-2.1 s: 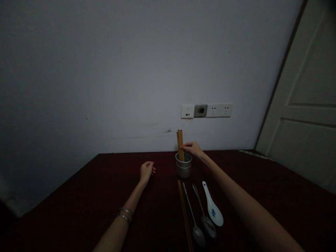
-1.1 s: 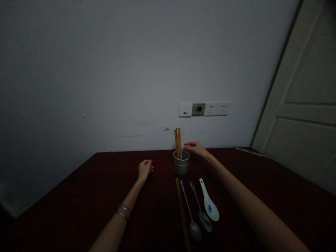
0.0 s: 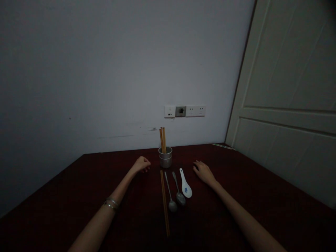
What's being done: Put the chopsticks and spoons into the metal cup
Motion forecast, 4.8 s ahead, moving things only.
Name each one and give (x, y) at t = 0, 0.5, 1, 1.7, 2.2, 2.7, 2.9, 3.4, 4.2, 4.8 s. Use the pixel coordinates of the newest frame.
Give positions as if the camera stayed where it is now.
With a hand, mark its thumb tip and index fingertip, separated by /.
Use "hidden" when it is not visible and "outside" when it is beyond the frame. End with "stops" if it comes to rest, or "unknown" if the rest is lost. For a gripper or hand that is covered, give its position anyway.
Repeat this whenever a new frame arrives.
brown wooden chopsticks: (164, 200) (164, 200) (163, 196) (162, 190) (159, 172) (159, 168) (160, 168) (158, 170) (165, 174) (164, 172)
left hand: (150, 165)/(150, 167) (164, 180)/(159, 182) unknown
right hand: (194, 167)/(193, 163) (194, 167)/(193, 163) (194, 167)/(194, 163) (196, 164)/(194, 161) (161, 162)/(158, 157) (150, 162)/(152, 164) (153, 161)/(151, 163) (153, 167)/(148, 166) (167, 144)/(165, 143) (167, 145)/(163, 142)

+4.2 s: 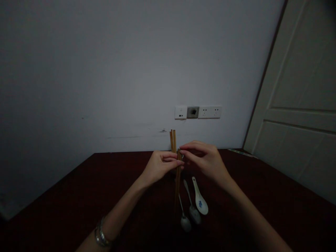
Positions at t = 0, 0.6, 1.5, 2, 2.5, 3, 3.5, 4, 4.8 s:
brown wooden chopsticks: (177, 185) (177, 183) (168, 177) (183, 136) (179, 137) (177, 145) stops
left hand: (183, 163)/(185, 161) (183, 163)/(186, 162) (171, 151)/(170, 150) (153, 150)/(153, 151) (150, 159)/(151, 163) stops
right hand: (183, 151)/(180, 150) (183, 153)/(178, 150) (166, 170)/(168, 172) (183, 132)/(183, 133) (178, 134)/(179, 135) (176, 143)/(177, 145) (176, 145)/(177, 147) (176, 145)/(177, 148) (204, 167)/(201, 165)

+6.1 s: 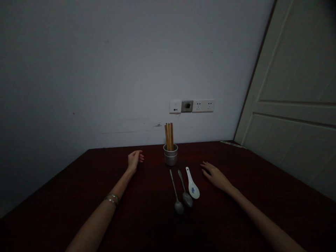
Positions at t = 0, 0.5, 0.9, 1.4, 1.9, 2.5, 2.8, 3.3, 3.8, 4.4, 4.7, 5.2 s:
slim round-bowled metal spoon: (175, 192) (176, 192) (175, 191) (175, 191) (174, 157) (170, 147) (173, 152) (173, 151) (172, 152) (175, 130) (176, 131) (175, 141)
left hand: (141, 150)/(143, 151) (174, 185)/(179, 185) (172, 190)/(178, 190) (172, 190)/(173, 192) (176, 161)/(179, 160) (172, 150)/(173, 149) (174, 154)/(175, 154) (174, 153)/(175, 154) (173, 154)/(175, 154) (155, 146)/(158, 150) (151, 153)/(153, 158) (152, 154)/(154, 159)

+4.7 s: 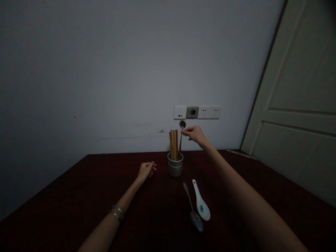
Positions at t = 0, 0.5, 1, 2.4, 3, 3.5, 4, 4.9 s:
slim round-bowled metal spoon: (181, 139) (179, 149) (179, 151) stops
left hand: (154, 162)/(156, 167) (155, 163)/(157, 168) (155, 163)/(157, 168) (155, 163)/(157, 169) (156, 163)/(157, 169) (155, 164)/(157, 169) (156, 164)/(157, 169) (175, 168)/(168, 152)
right hand: (181, 132)/(182, 134) (179, 144)/(180, 147) (179, 149)/(180, 152) (179, 151)/(179, 152) stops

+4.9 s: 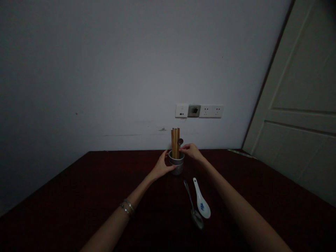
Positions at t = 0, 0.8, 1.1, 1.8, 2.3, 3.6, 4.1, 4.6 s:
right hand: (179, 150)/(180, 152) (180, 149)/(180, 151) (180, 150)/(180, 152) (181, 150)/(182, 152) (190, 156)/(189, 157) (193, 179)/(190, 176) (193, 193)/(194, 195) (191, 199)/(192, 197)

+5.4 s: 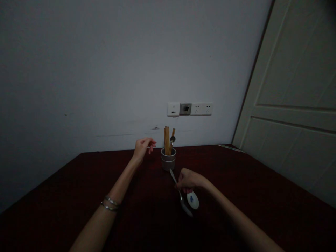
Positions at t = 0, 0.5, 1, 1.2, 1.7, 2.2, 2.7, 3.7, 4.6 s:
large oval metal spoon: (181, 195) (178, 188) (172, 169) (167, 159) (167, 154) (170, 148) (169, 150) (168, 151) (167, 153)
left hand: (153, 139)/(156, 144) (175, 161)/(170, 170) (166, 147)/(162, 156) (158, 140)/(156, 148) (153, 140)/(154, 147) (163, 165)/(162, 168) (171, 175)/(168, 178) (169, 179)/(165, 183) (169, 178)/(165, 182)
right hand: (177, 189)/(182, 190) (174, 181)/(181, 184) (176, 173)/(182, 177) (176, 174)/(183, 180) (178, 165)/(183, 172) (182, 135)/(183, 141) (172, 129)/(173, 134) (169, 137)/(172, 140) (168, 140)/(170, 142)

